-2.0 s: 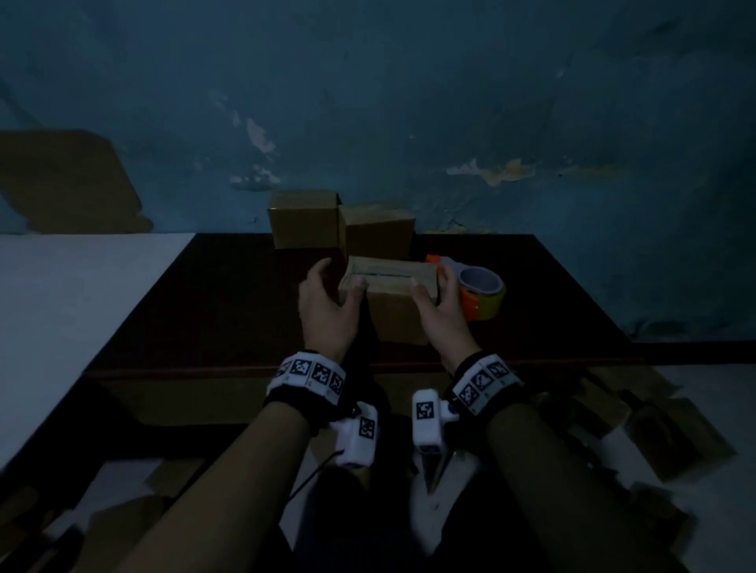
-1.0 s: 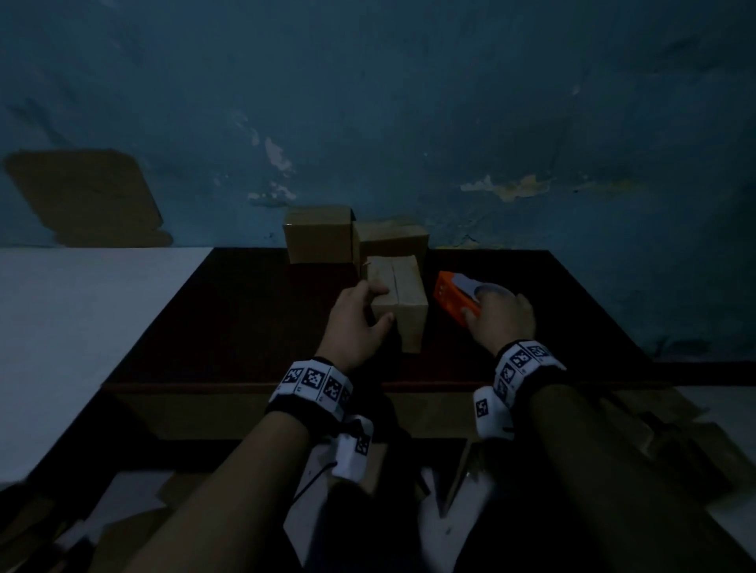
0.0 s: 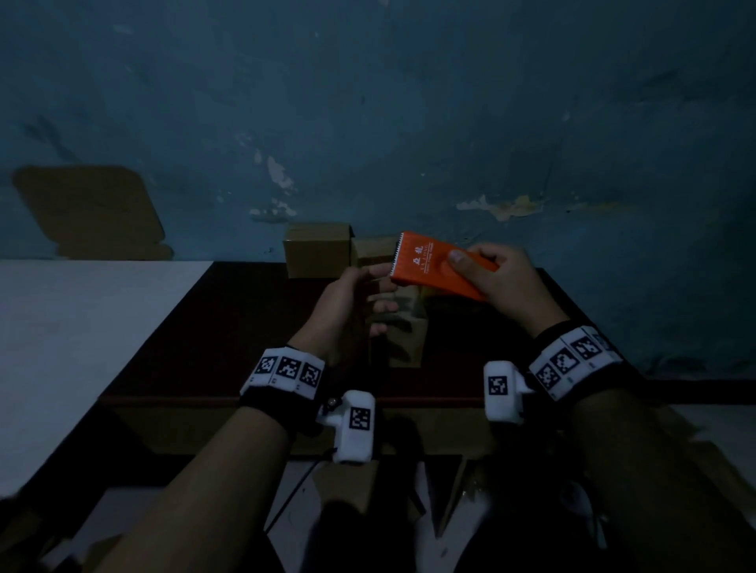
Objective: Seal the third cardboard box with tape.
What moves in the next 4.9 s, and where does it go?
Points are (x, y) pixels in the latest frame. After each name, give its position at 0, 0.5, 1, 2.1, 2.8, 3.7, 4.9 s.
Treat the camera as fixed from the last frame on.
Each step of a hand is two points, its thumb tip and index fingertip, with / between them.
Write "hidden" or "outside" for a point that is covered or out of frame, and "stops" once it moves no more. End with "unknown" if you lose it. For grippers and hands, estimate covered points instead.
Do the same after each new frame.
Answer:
orange tape dispenser with tape roll: (442, 267) (443, 279) (444, 309) (449, 318) (446, 315) (434, 322) (474, 313)
left hand: (365, 266)/(396, 269) (387, 279)/(401, 282) (386, 283)/(398, 293) (392, 296)/(402, 299) (393, 284)/(398, 277) (378, 284)/(379, 292) (345, 287)/(350, 303)
right hand: (452, 253)/(459, 273) (454, 262)/(460, 283) (437, 279)/(446, 313) (451, 298)/(439, 317) (446, 293)/(437, 313) (433, 299)/(436, 329) (466, 290)/(474, 310)

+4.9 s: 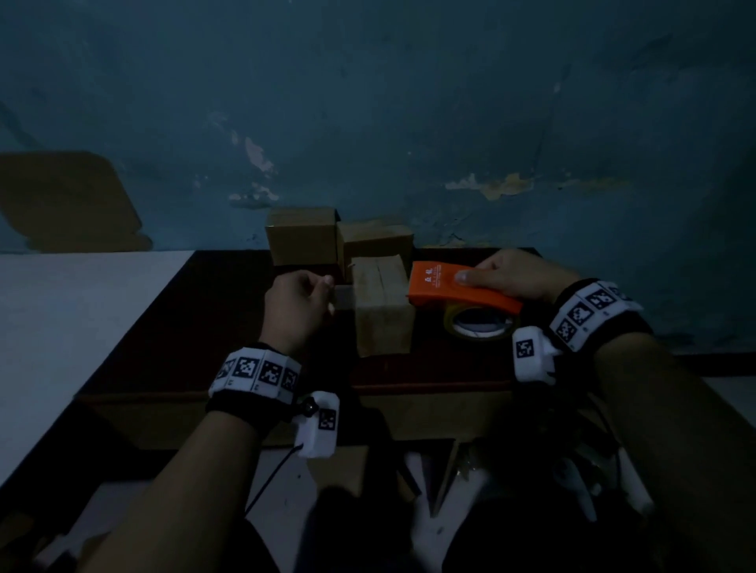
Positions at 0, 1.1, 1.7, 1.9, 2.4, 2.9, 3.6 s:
orange tape dispenser with tape roll: (462, 297) (466, 299) (465, 301) (463, 300) (467, 300) (448, 302) (480, 307)
left hand: (327, 273)/(333, 289) (338, 287)/(343, 305) (333, 276)/(345, 307) (327, 277)/(336, 307) (402, 263)/(408, 263) (391, 285)/(395, 276) (387, 287)/(390, 282)
right hand: (453, 272)/(463, 292) (459, 275)/(465, 297) (454, 280)/(459, 300) (452, 278)/(459, 298) (456, 276)/(464, 300) (435, 280)/(457, 302) (468, 292)/(476, 307)

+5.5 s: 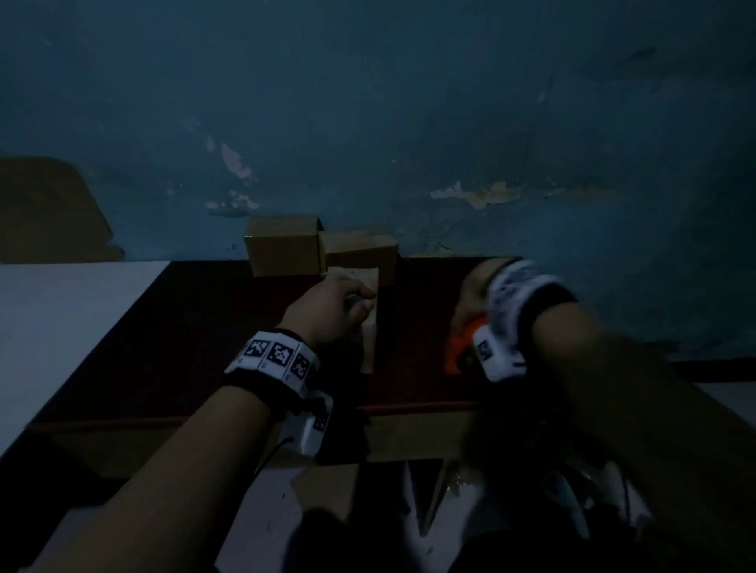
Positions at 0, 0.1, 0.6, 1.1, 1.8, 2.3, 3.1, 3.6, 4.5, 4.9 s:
small cardboard box: (358, 321) (357, 320) (357, 319) (351, 323) (341, 320) stops
orange tape dispenser with tape roll: hidden (480, 309) (418, 299) (414, 315) (425, 317) stops
left hand: (370, 300)/(374, 294) (369, 300)/(372, 294) (369, 301)/(375, 296) (371, 295)/(375, 297) (336, 276)/(332, 259) (308, 282)/(330, 268) (320, 336)/(327, 314) (327, 336)/(325, 319) (326, 330)/(324, 324) (335, 333)/(323, 323)

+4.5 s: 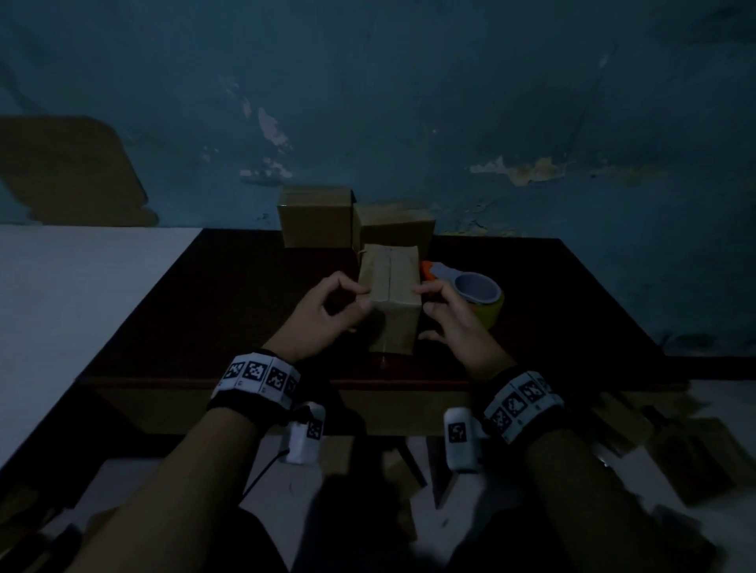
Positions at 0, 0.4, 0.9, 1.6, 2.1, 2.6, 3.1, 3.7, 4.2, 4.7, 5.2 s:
small cardboard box: (390, 298) (390, 298) (388, 298) (390, 300) (393, 306) (375, 303) (382, 300) (381, 301) (376, 301) (386, 305) (386, 305)
orange tape dispenser with tape roll: (467, 293) (467, 293) (467, 293) (467, 293) (467, 293) (467, 293) (467, 293) (467, 293) (453, 292) (462, 265) (451, 276)
left hand: (367, 303)/(365, 298) (377, 307)/(363, 296) (373, 309)/(364, 295) (373, 302)/(365, 294) (353, 325)/(367, 281) (381, 302)/(376, 282) (376, 317)/(385, 278) (371, 317)/(380, 271) (366, 304)/(363, 258) (373, 241)/(381, 224) (384, 240)/(397, 258)
right hand: (417, 300)/(415, 295) (398, 301)/(415, 298) (402, 302)/(415, 298) (404, 303)/(411, 297) (423, 307)/(421, 269) (410, 308)/(395, 293) (395, 312)/(392, 297) (423, 292)/(421, 278) (450, 295)/(463, 279) (482, 268)/(480, 268) (476, 272)/(469, 271)

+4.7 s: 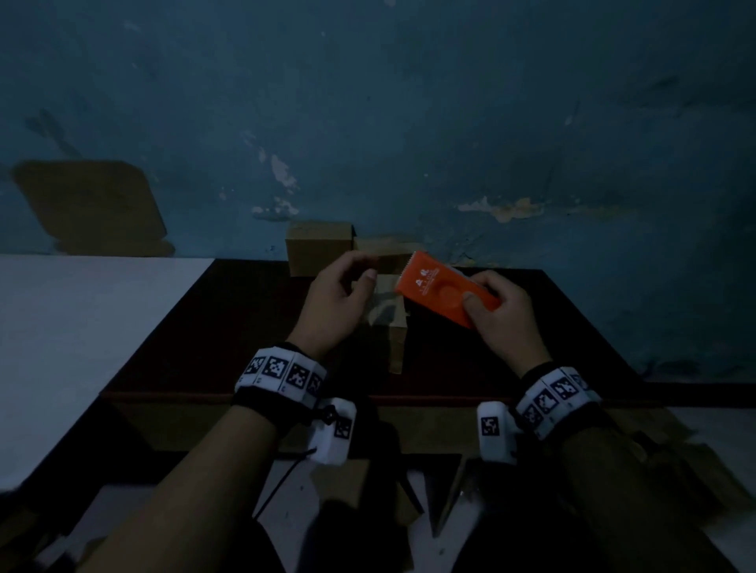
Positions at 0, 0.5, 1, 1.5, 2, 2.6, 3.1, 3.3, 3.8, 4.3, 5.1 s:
orange tape dispenser with tape roll: (446, 291) (437, 299) (432, 321) (434, 322) (478, 319) (480, 319) (469, 330) (469, 330) (471, 326) (474, 327) (486, 330)
left hand: (371, 270)/(378, 256) (380, 269)/(392, 284) (383, 281)/(389, 290) (374, 287)/(377, 298) (325, 293)/(332, 313) (327, 302)/(333, 324) (334, 316)/(337, 341) (337, 319)/(342, 341) (318, 291)/(325, 326) (383, 281)/(382, 284) (405, 315)/(398, 310)
right hand: (463, 293)/(463, 293) (457, 295)/(452, 296) (425, 307)/(432, 325) (423, 312)/(436, 325) (468, 302)/(476, 320) (470, 299)/(471, 315) (461, 313)/(461, 329) (462, 313)/(463, 331) (460, 309)/(461, 326) (463, 313)/(463, 328) (455, 320)/(474, 329)

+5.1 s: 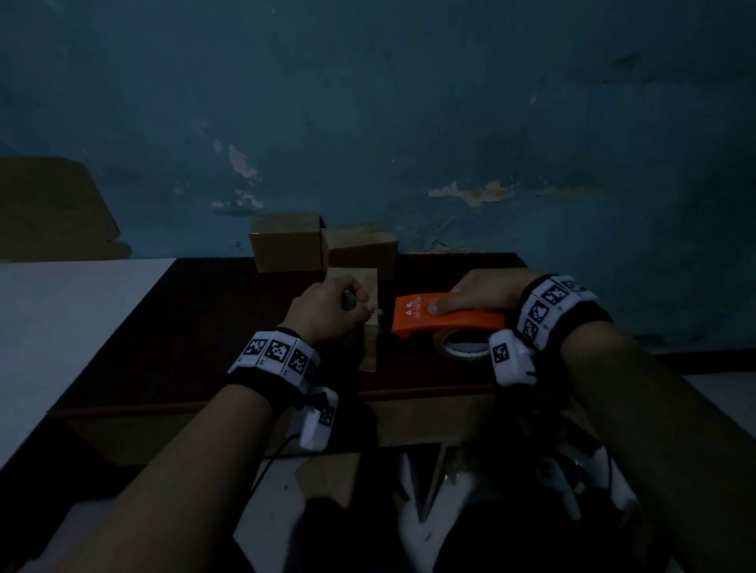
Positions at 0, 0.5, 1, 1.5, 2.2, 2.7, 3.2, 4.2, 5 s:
orange tape dispenser with tape roll: (449, 321) (439, 307) (447, 299) (405, 300) (389, 313) stops
left hand: (373, 308)/(366, 303) (376, 308)/(367, 305) (375, 305)/(367, 303) (375, 304)/(368, 303) (320, 256)/(338, 259) (311, 271)/(324, 260) (306, 303)/(307, 290) (322, 336)/(324, 313) (334, 354)/(321, 318)
right hand: (424, 311)/(445, 318) (411, 303)/(443, 310) (425, 300)/(451, 295) (399, 307)/(414, 295) (376, 251)/(368, 259) (360, 267)/(344, 258) (390, 278)/(367, 266) (369, 329)/(360, 310) (365, 341)/(364, 314)

